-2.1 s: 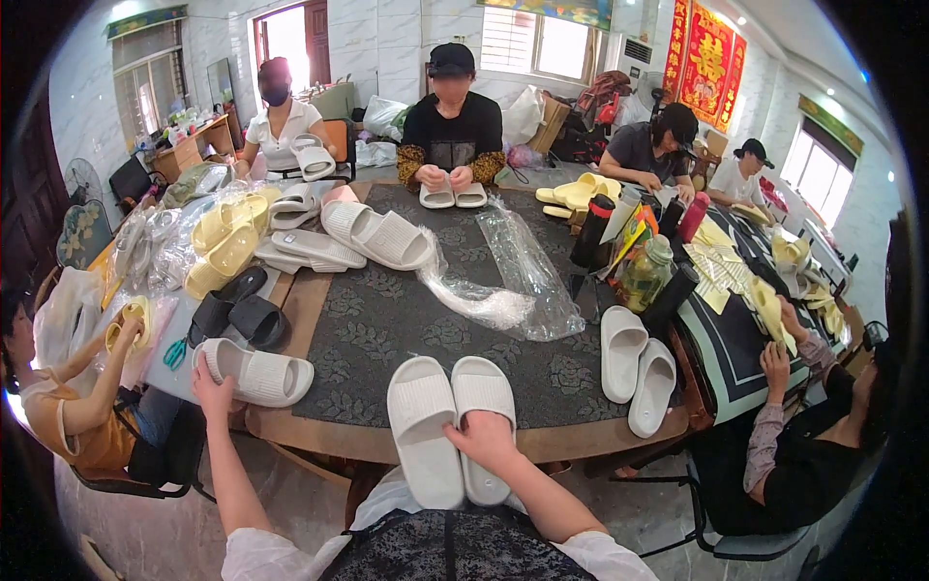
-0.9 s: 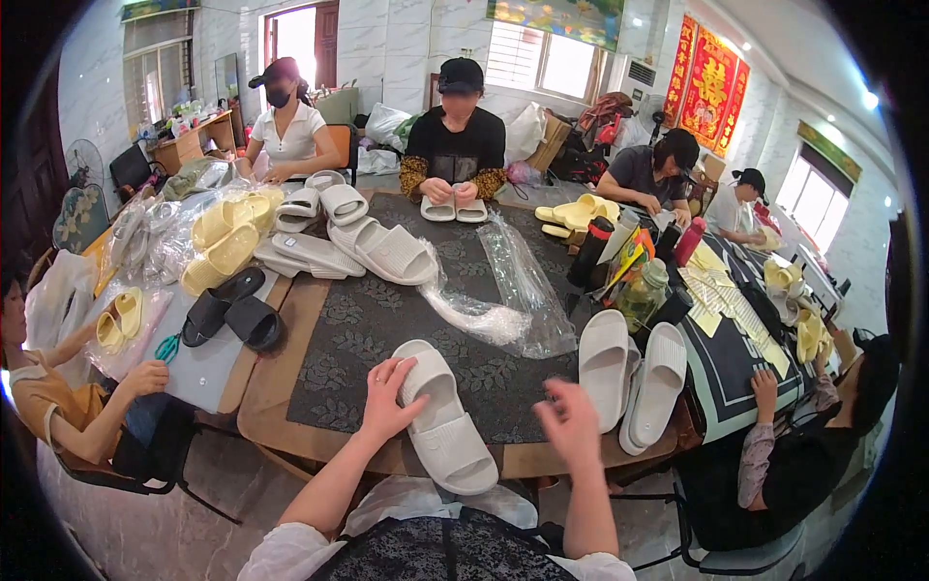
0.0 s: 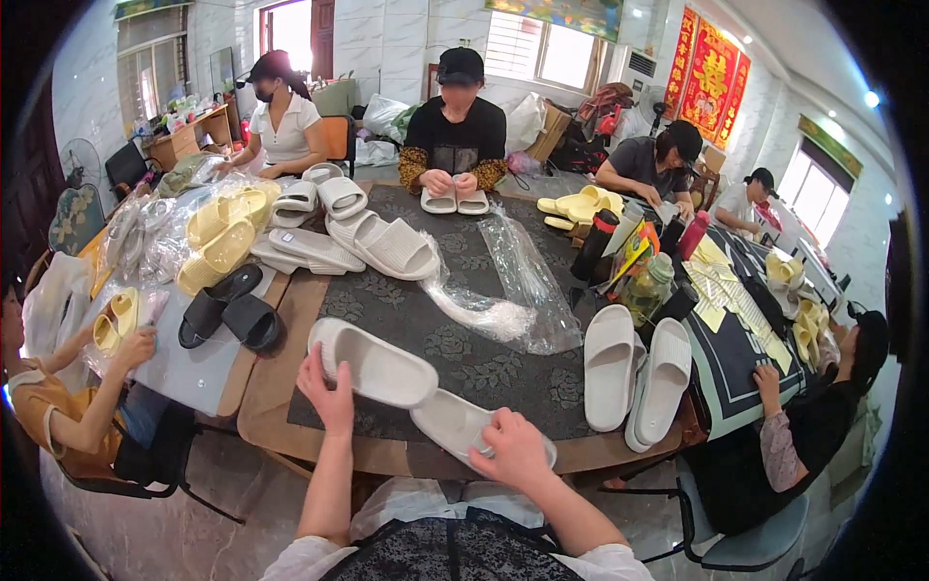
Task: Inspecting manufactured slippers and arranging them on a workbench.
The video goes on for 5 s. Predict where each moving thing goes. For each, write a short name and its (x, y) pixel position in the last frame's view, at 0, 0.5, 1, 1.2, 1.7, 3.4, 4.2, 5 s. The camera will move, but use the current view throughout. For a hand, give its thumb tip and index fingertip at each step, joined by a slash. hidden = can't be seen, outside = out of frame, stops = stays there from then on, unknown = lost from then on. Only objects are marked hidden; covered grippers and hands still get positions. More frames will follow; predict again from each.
white slipper: (372, 363) (432, 425) (442, 420) (440, 421) (441, 420) (440, 423) (438, 441) (438, 441)
white slipper: (476, 434) (507, 426) (495, 429) stops
thin clear plastic tie: hidden hidden hidden (525, 329) (527, 331) (748, 394) (447, 432) (438, 380)
left hand: (355, 370)/(332, 347) (420, 408)/(429, 377) (430, 400)/(431, 371) (431, 400)/(431, 372) (431, 400)/(431, 371) (436, 400)/(432, 370) (426, 414)/(429, 411) (435, 356)/(422, 358)
right hand: (473, 450)/(493, 442) (522, 414)/(507, 391) (540, 341)/(542, 333) (530, 330)/(530, 325) (529, 327)/(528, 326) (750, 399)/(729, 410) (468, 451)/(468, 451) (440, 403)/(451, 412)

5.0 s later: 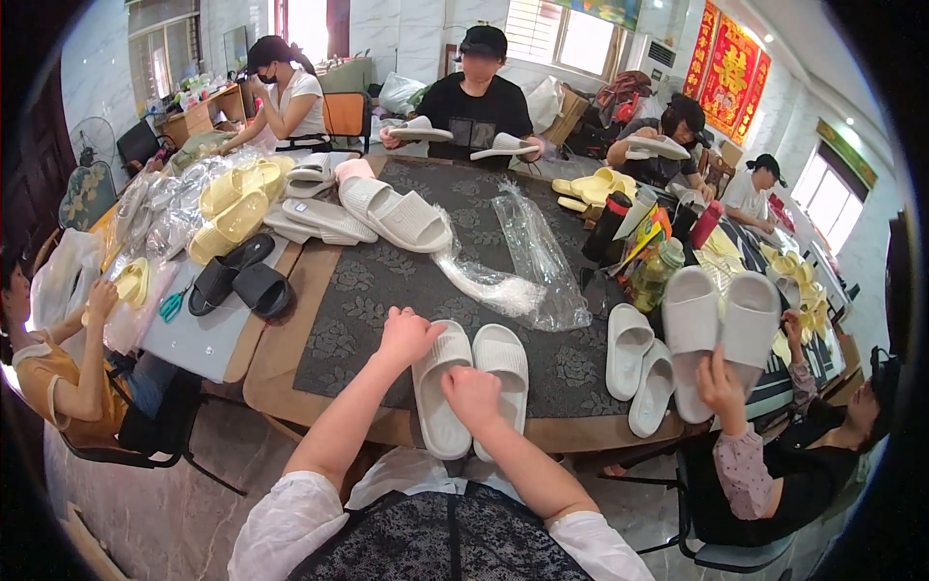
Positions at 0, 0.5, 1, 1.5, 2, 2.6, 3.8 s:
thin clear plastic tie: (444, 352) (459, 358) (539, 396) (500, 363) (491, 367) (489, 385) (480, 329)
left hand: (443, 328)/(430, 330) (474, 321)/(473, 317) (471, 322)/(469, 318) (483, 319)/(480, 316) (499, 348)/(493, 346) (497, 363)/(496, 362) (469, 325)/(475, 317)
right hand: (446, 374)/(456, 384) (451, 388)/(456, 387) (585, 414)/(581, 414) (517, 400)/(515, 408) (491, 381)/(488, 380) (497, 405)/(492, 395) (483, 336)/(483, 334)

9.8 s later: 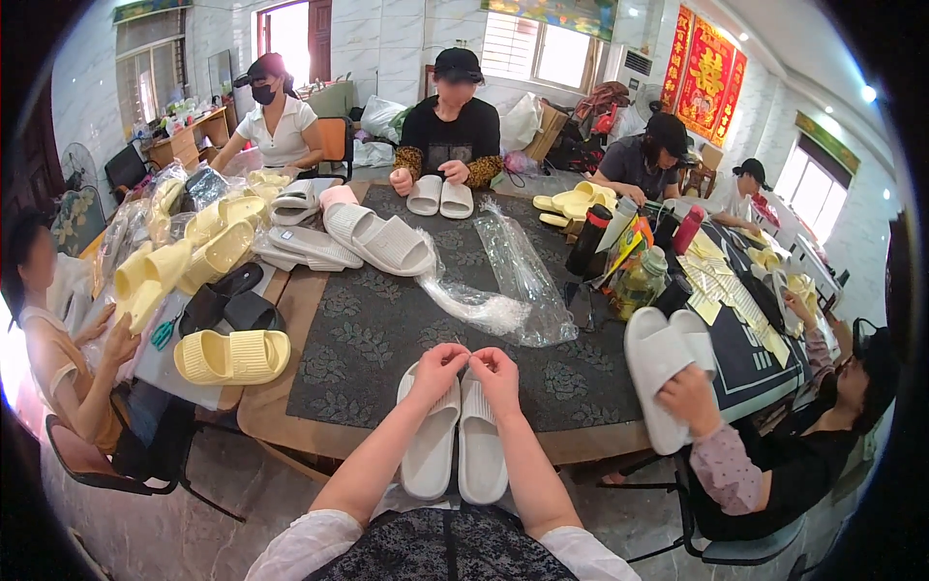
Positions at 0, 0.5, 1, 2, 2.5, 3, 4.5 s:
pair of yellow slippers: (148, 279) (148, 279) (148, 279) (148, 279) (148, 279) (148, 279) (288, 299)
left hand: (464, 354)/(466, 353) (463, 352)/(464, 350) (466, 355)/(467, 352) (459, 350)/(463, 349) (462, 351)/(465, 349) (460, 345)/(462, 343) (288, 290)/(283, 278)
right hand: (475, 358)/(477, 358) (478, 356)/(480, 354) (477, 358)/(478, 357) (481, 356)/(482, 355) (480, 357)/(482, 355) (490, 354)/(494, 353) (453, 425)/(475, 433)

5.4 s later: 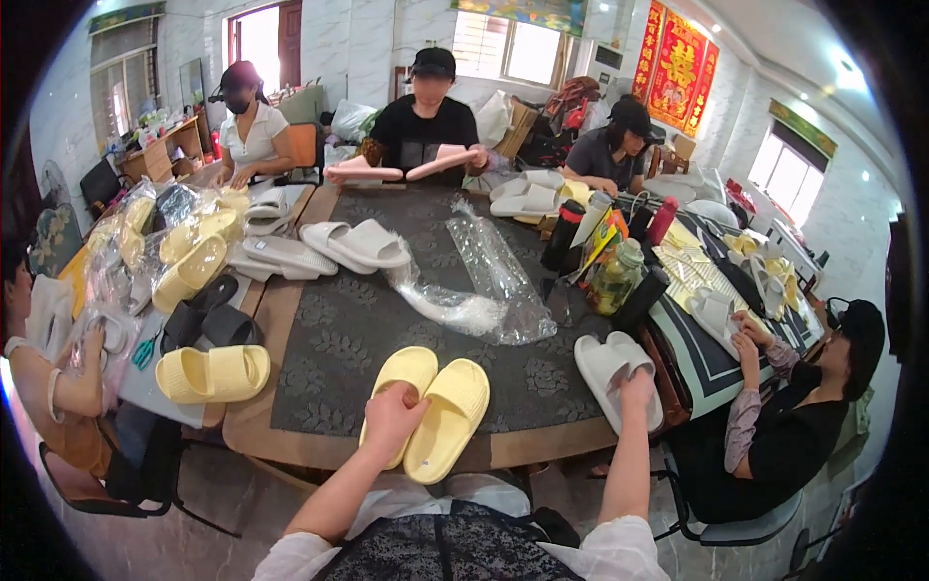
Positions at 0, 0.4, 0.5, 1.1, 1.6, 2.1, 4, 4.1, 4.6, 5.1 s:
pair of yellow slippers: (425, 413) (435, 421) (435, 422) stops
left hand: (428, 404)/(413, 401) (439, 415)/(421, 416) (440, 420)/(422, 420) (431, 352)/(426, 335) (441, 353)/(441, 346) (441, 354)/(441, 353) (438, 356)/(440, 358) stops
right hand: (620, 382)/(633, 373) (528, 388)/(541, 375) (491, 382)/(499, 378) (443, 352)/(449, 354) (448, 357)/(450, 357) stops

